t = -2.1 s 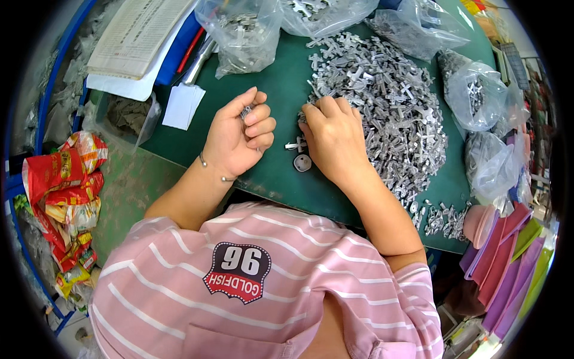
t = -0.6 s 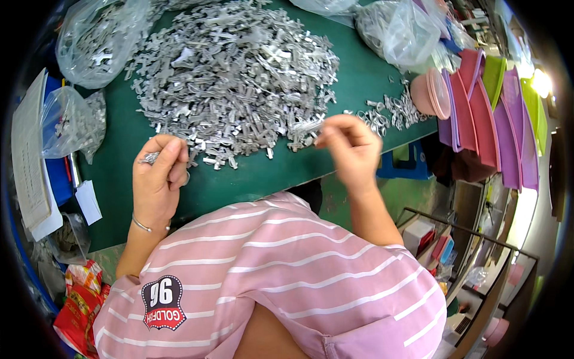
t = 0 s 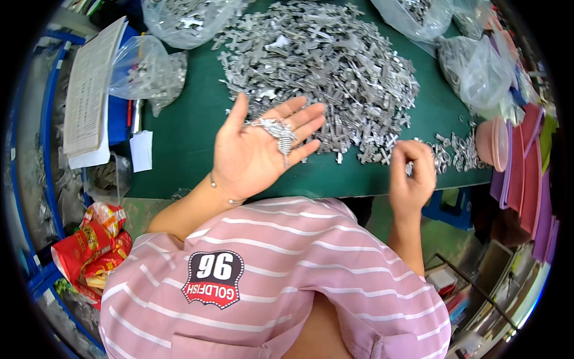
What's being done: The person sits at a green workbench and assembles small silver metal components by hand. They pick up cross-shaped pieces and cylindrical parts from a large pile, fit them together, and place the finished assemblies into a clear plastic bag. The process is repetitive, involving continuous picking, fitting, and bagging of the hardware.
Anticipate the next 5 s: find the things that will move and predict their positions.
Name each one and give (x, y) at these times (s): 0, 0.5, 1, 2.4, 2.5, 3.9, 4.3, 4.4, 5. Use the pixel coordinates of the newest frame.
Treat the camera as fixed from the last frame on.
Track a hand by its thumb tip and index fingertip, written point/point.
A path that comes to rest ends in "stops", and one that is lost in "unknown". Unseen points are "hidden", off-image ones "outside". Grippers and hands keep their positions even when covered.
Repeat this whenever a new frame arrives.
bunch of silver fishbone charms: (278, 133) (296, 158) (299, 161) (305, 158) (306, 158) (309, 156) (293, 81) (288, 19) hidden
silver fishbone charm: hidden hidden (376, 138) (323, 150) (324, 150) hidden hidden hidden hidden
silver fishbone charm: hidden hidden hidden (361, 119) (340, 128) hidden hidden hidden hidden
large silver cross: hidden hidden hidden hidden hidden hidden (383, 99) (378, 98) (405, 104)
left hand: (246, 93)/(305, 99) (304, 132)/(321, 130) (308, 135)/(325, 135) (309, 132)/(330, 127) (305, 130)/(326, 127) (302, 125)/(322, 130) (281, 53)/(298, 56) outside outside
right hand: (397, 151)/(399, 147) (368, 144)/(378, 138) (382, 148)/(380, 142) (371, 134)/(368, 119) (355, 146)/(353, 132) (414, 99)/(416, 92) (396, 99)/(395, 92) (389, 105)/(389, 94) (403, 114)/(403, 107)

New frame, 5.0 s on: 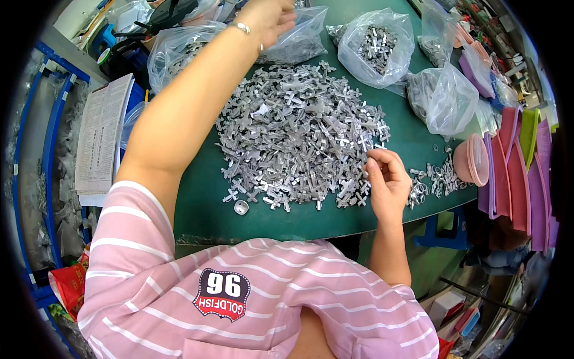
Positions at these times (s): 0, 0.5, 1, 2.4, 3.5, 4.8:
large silver cross: (372, 151) (321, 100) (337, 129) (281, 22) hidden hidden
left hand: (292, 7)/(291, 6) (293, 96)/(296, 83) (265, 136)/(294, 135) (261, 15)/(280, 15) (295, 173)/(301, 170) (288, 174)/(291, 167)
right hand: (371, 160)/(370, 154) (333, 106)/(332, 99) (354, 131)/(345, 126) (364, 182)/(361, 178) (349, 191)/(354, 186) (350, 180)/(349, 173)

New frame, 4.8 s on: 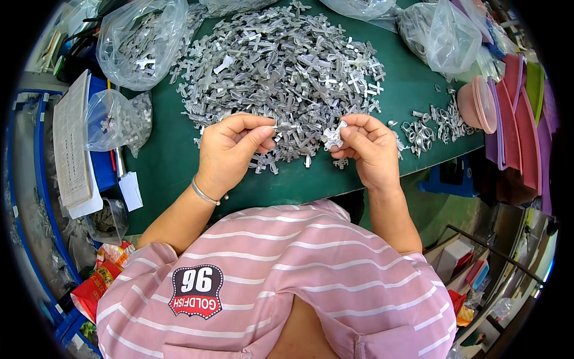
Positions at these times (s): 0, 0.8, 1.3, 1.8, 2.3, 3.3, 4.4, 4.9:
large silver cross: (334, 136) (317, 120) (315, 122) (281, 140) hidden hidden hidden hidden
large silver cross: (284, 127) (283, 122) (274, 134) (278, 137) hidden hidden hidden hidden
left hand: (267, 132)/(271, 122) (265, 129)/(274, 119) (260, 128)/(264, 125) (263, 123)/(270, 123) (139, 41)/(127, 35) (262, 126)/(267, 119) (239, 145)/(238, 136) (219, 108)/(217, 103)
right hand: (344, 129)/(341, 121) (340, 116)/(331, 111) (338, 118)/(331, 111) (304, 146)/(298, 138) (313, 138)/(310, 129) (296, 133)/(301, 109) (271, 105)/(264, 91) (271, 122)/(265, 116)

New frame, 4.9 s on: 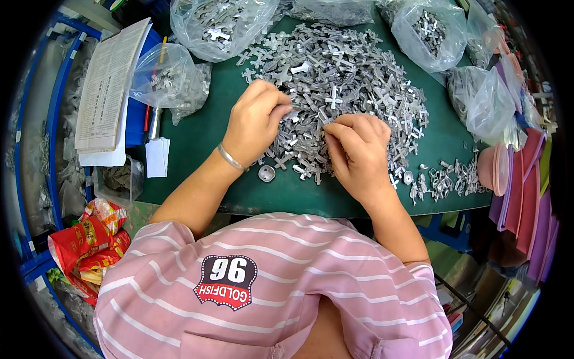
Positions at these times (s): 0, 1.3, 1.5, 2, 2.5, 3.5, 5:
silver fishbone charm: hidden (323, 137) (324, 136) (327, 80) hidden hidden hidden
left hand: (284, 107)/(284, 101) (302, 142)/(304, 131) (302, 140)/(305, 131) (310, 81)/(313, 78) (332, 7)/outside (285, 86)/(284, 78) (340, 166)/(344, 157)
right hand: (333, 137)/(332, 130) (342, 142)/(339, 127) (344, 142)/(341, 132) (362, 135)/(350, 130) (398, 155)/(392, 147) (450, 137)/(454, 138) (372, 183)/(370, 158)

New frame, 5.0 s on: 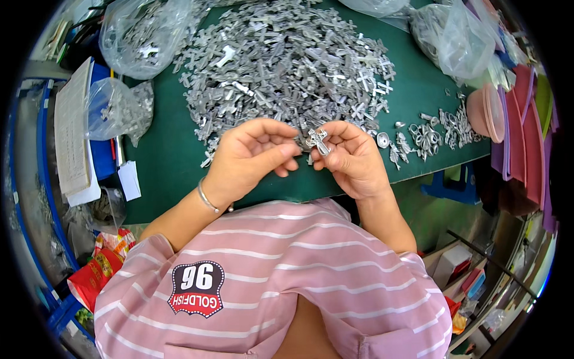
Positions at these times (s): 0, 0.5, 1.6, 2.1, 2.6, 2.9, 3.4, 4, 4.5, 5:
ornate silver cross: (317, 140) (307, 144) (278, 147) (281, 162) stops
small silver cross: hidden hidden hidden hidden (334, 118) (321, 138) (322, 141) (292, 144) (287, 138) (290, 138)
left hand: (287, 146)/(293, 134) (288, 147)/(293, 138) (260, 126)/(293, 122) (256, 122)/(298, 133) (253, 117)/(297, 126) (251, 118)/(298, 127) unknown
right hand: (329, 156)/(323, 128) (316, 161)/(309, 133) (325, 125)/(328, 115) (306, 168)/(298, 162) (338, 123)/(341, 116) (335, 130)/(328, 127) (341, 132)/(329, 131) (329, 123)/(328, 116) (339, 121)/(335, 117) (336, 132)/(328, 126)

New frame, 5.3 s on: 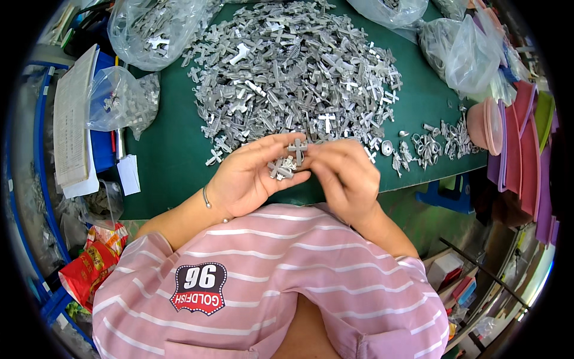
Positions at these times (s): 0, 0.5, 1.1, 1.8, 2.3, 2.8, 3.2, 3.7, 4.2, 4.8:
small silver cross: hidden (323, 129) (319, 143) (310, 158) (308, 148) (311, 150) (282, 180) (281, 179) hidden hidden
small silver cross: hidden hidden hidden hidden hidden hidden hidden (334, 133) (313, 155) (289, 175)
left hand: (277, 140)/(302, 136) (278, 141)/(300, 134) (277, 136)/(299, 130) (292, 157)/(299, 161) (298, 157)/(301, 157) (295, 156)/(304, 158) (288, 154)/(303, 156) (293, 156)/(304, 152) (298, 155)/(302, 152) (293, 148)/(303, 153)
right hand: (318, 161)/(320, 154) (333, 131)/(332, 124) (331, 153)/(338, 135) (327, 162)/(328, 149) (318, 159)/(317, 141) (322, 159)/(324, 142) (327, 133)/(337, 123) (344, 137)/(345, 129) (331, 154)/(325, 147) (318, 185)/(318, 182)

